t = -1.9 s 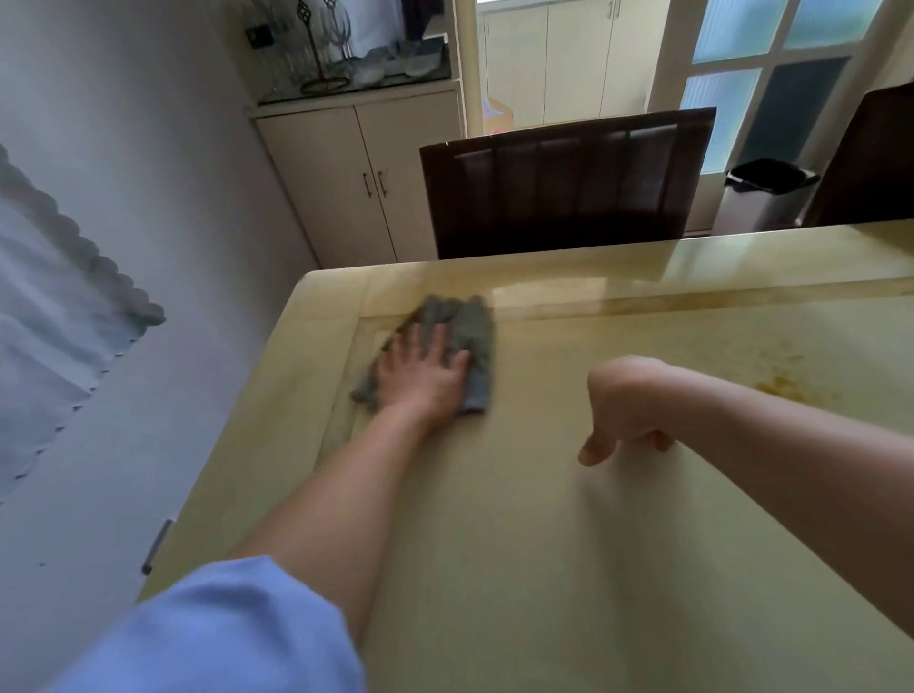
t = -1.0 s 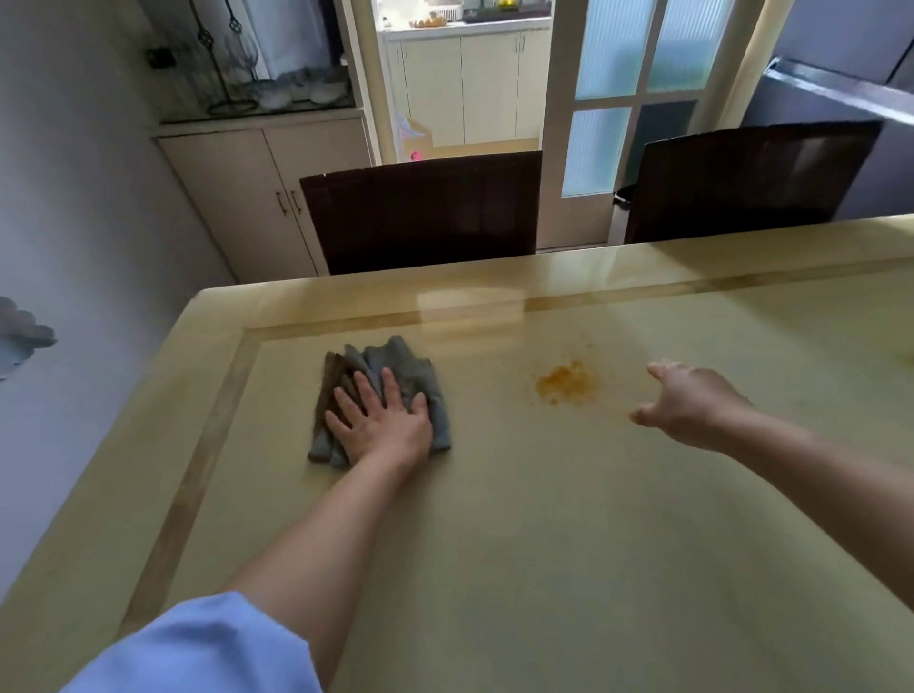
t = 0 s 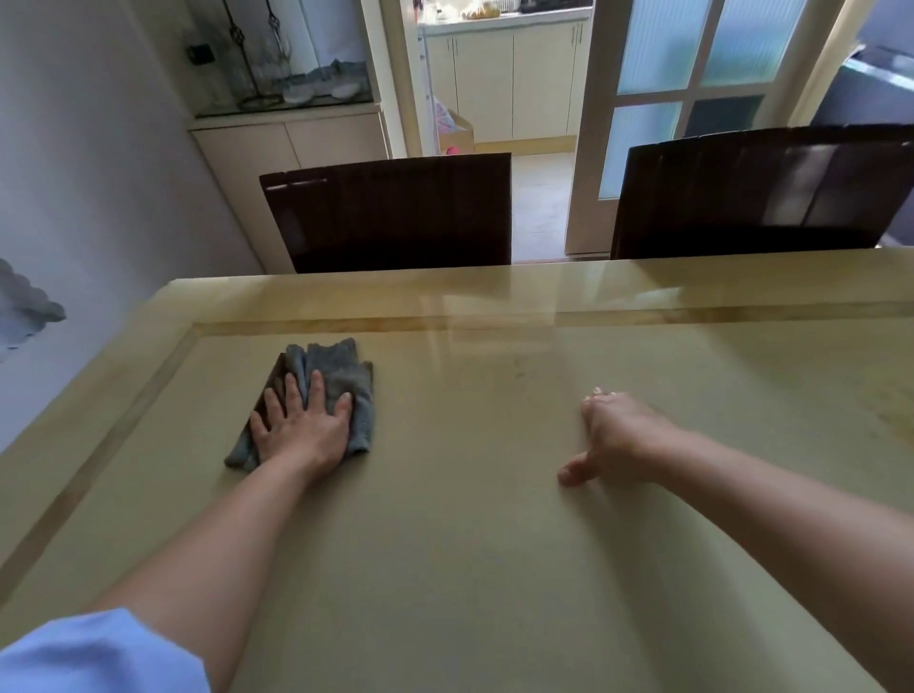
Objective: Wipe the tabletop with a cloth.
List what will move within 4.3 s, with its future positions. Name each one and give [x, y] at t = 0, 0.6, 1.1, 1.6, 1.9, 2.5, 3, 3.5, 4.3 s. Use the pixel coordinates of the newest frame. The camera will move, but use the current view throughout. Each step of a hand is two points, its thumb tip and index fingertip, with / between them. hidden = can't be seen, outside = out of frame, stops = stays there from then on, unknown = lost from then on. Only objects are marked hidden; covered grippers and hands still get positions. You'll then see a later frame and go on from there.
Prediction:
gray cleaning cloth: [311, 400] [496, 352] [539, 379] [277, 461] [508, 592] outside outside outside outside
left hand: [346, 391]/[313, 367] [522, 356]/[507, 324] [574, 393]/[568, 357] [316, 466]/[286, 431] [559, 633]/[519, 549] outside outside outside outside
right hand: [546, 480]/[585, 434] [543, 480]/[590, 430] [551, 476]/[580, 430] [601, 556]/[617, 501] [659, 678]/[644, 587] outside outside outside outside

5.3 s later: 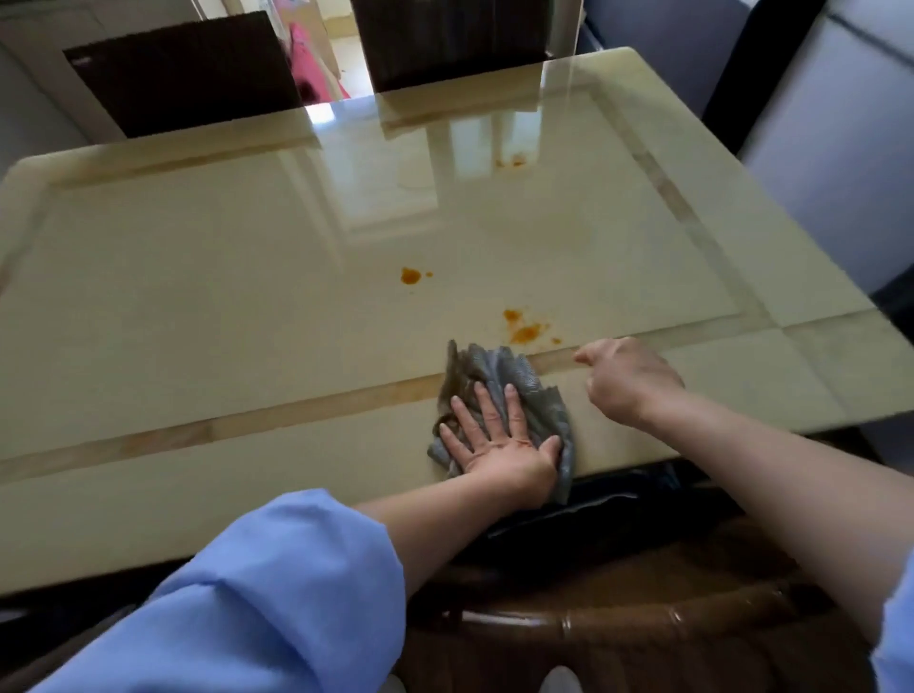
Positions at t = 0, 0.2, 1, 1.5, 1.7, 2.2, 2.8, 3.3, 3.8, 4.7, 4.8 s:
gray cleaning cloth: [501, 414] [499, 412] [439, 331] [572, 319] [503, 318] [677, 354] [794, 364] [442, 353] [463, 262] [514, 201] [456, 198]
left hand: [552, 431]/[500, 382] [538, 430]/[497, 379] [474, 323]/[424, 301] [595, 334]/[569, 291] [541, 314]/[489, 296] [704, 375]/[668, 324] [835, 391]/[805, 339] [468, 358]/[422, 327] [497, 258]/[467, 233] [533, 205]/[520, 179] [471, 202]/[451, 179]
right hand: [597, 370]/[577, 355] [623, 420]/[664, 347] [611, 311]/[608, 301] [657, 279]/[648, 271] [698, 275]/[674, 261] [837, 316]/[800, 300] [815, 308]/[798, 312] [562, 299]/[565, 281] [515, 267]/[542, 216] [556, 219]/[577, 177] [568, 208]/[594, 160]

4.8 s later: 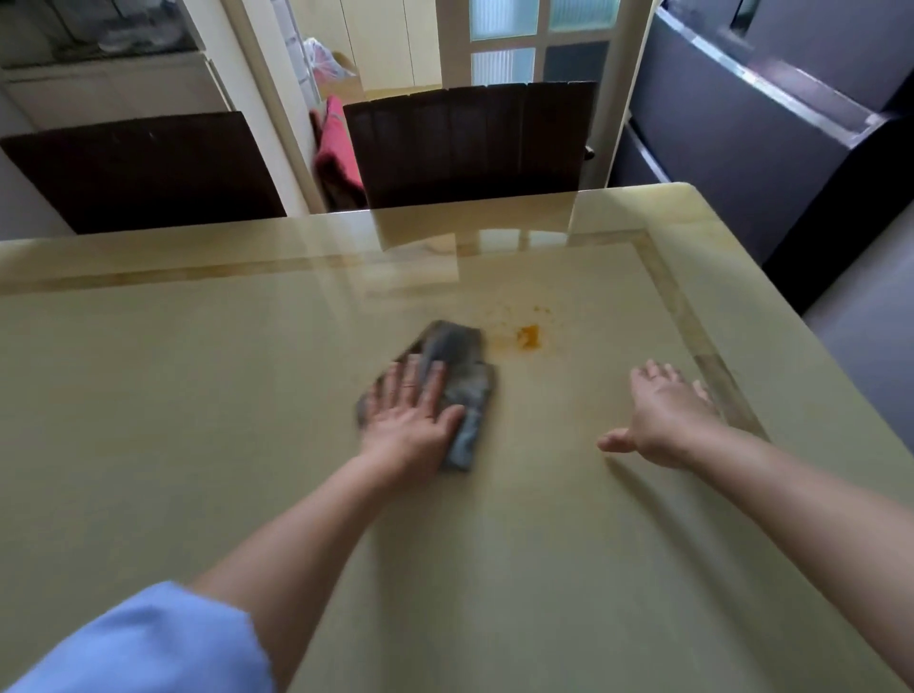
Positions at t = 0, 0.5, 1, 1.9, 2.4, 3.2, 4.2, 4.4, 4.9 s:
gray cleaning cloth: [433, 390] [584, 348] [567, 374] [205, 409] [439, 288] [602, 287] [665, 246] [663, 265] [821, 397]
left hand: [453, 402]/[431, 358] [627, 362]/[611, 323] [614, 385]/[578, 342] [243, 405]/[199, 382] [469, 293]/[454, 266] [642, 293]/[618, 264] [693, 256]/[682, 235] [692, 277]/[678, 255] [873, 431]/[845, 383]
right hand: [594, 438]/[639, 361] [609, 443]/[655, 405] [671, 435]/[668, 376] [424, 390]/[445, 337] [469, 339]/[464, 322] [666, 345]/[699, 300] [669, 313]/[688, 267] [690, 310]/[699, 291] [874, 349]/[832, 331]

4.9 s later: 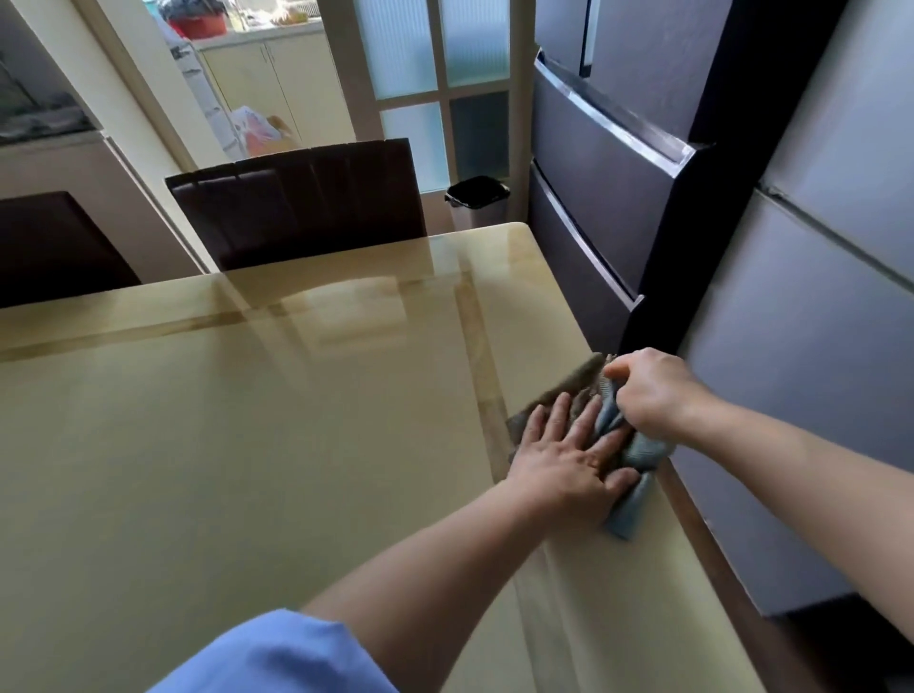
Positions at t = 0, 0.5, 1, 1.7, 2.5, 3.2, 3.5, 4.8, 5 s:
gray cleaning cloth: [597, 436] [563, 489] outside outside outside outside outside hidden hidden
left hand: [635, 470]/[624, 418] [621, 523]/[587, 455] outside outside outside outside outside unknown
right hand: [625, 385]/[602, 367] [670, 470]/[625, 445] [639, 576]/[609, 537] outside outside outside outside unknown

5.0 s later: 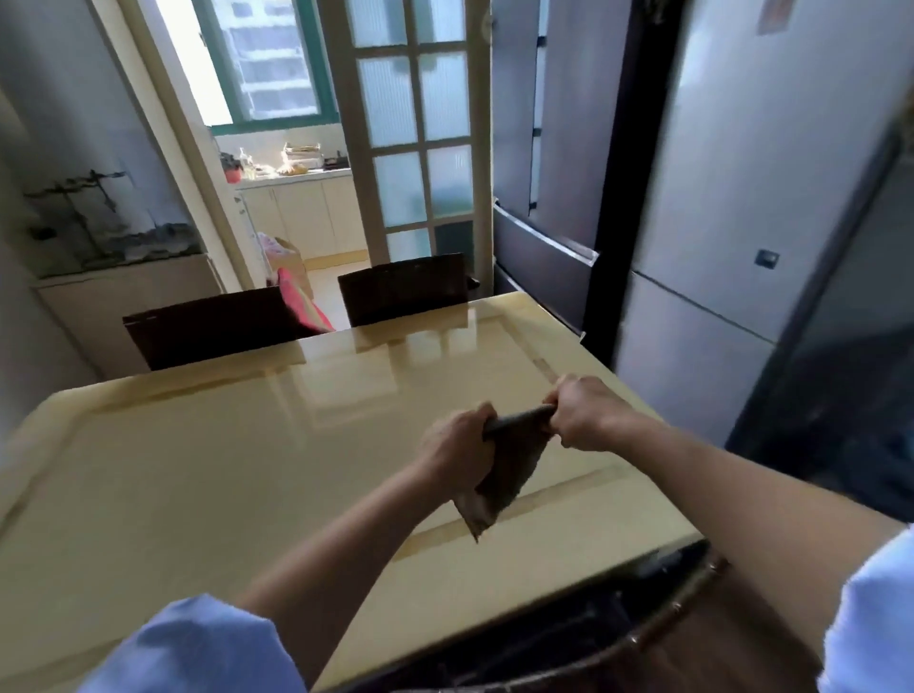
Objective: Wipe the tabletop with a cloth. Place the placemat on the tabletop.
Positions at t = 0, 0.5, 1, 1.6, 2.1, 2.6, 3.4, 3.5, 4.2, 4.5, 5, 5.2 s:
gray cleaning cloth: [506, 464] outside hidden hidden hidden hidden hidden hidden hidden hidden hidden hidden
stack of gray placemats: hidden outside outside outside outside outside outside outside outside outside outside [800, 430]
left hand: [482, 433]/[495, 426] outside unknown
right hand: [553, 416]/[545, 422] outside unknown

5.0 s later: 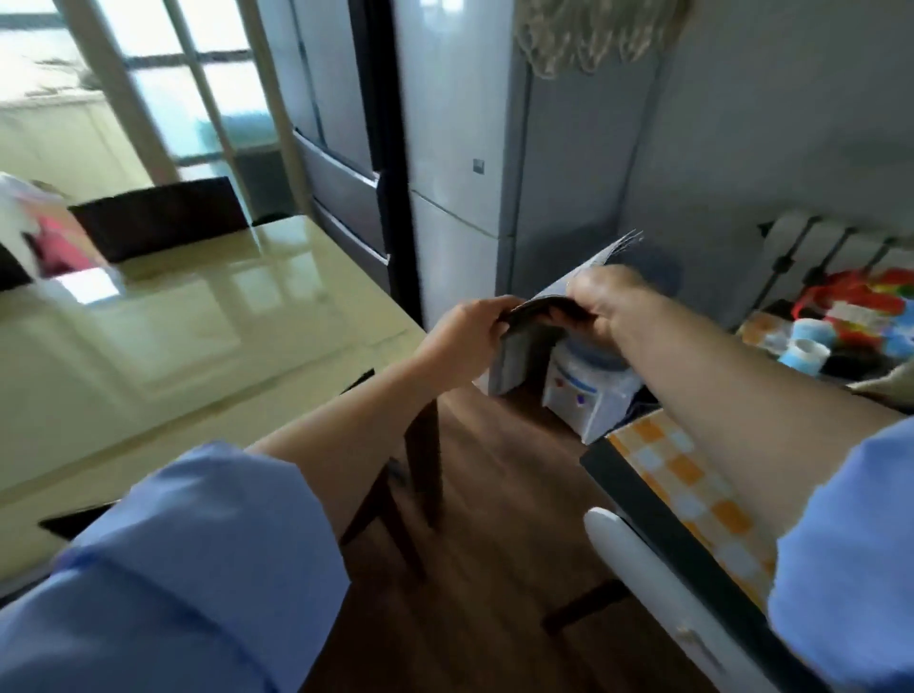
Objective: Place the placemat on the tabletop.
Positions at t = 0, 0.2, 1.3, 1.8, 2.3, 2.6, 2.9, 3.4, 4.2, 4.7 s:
stack of gray placemats: [557, 293] [316, 256] outside outside outside outside outside outside outside [22, 406]
gray woven placemat: hidden hidden hidden [55, 398] outside outside outside outside outside outside
left hand: [496, 321]/[523, 312] [238, 299]/[268, 289] outside [2, 422]/[16, 416] outside outside outside outside outside outside
right hand: [560, 293]/[549, 286] [308, 260]/[298, 250] [32, 357]/outside outside/[39, 380] outside outside outside outside outside [50, 425]/[93, 380]

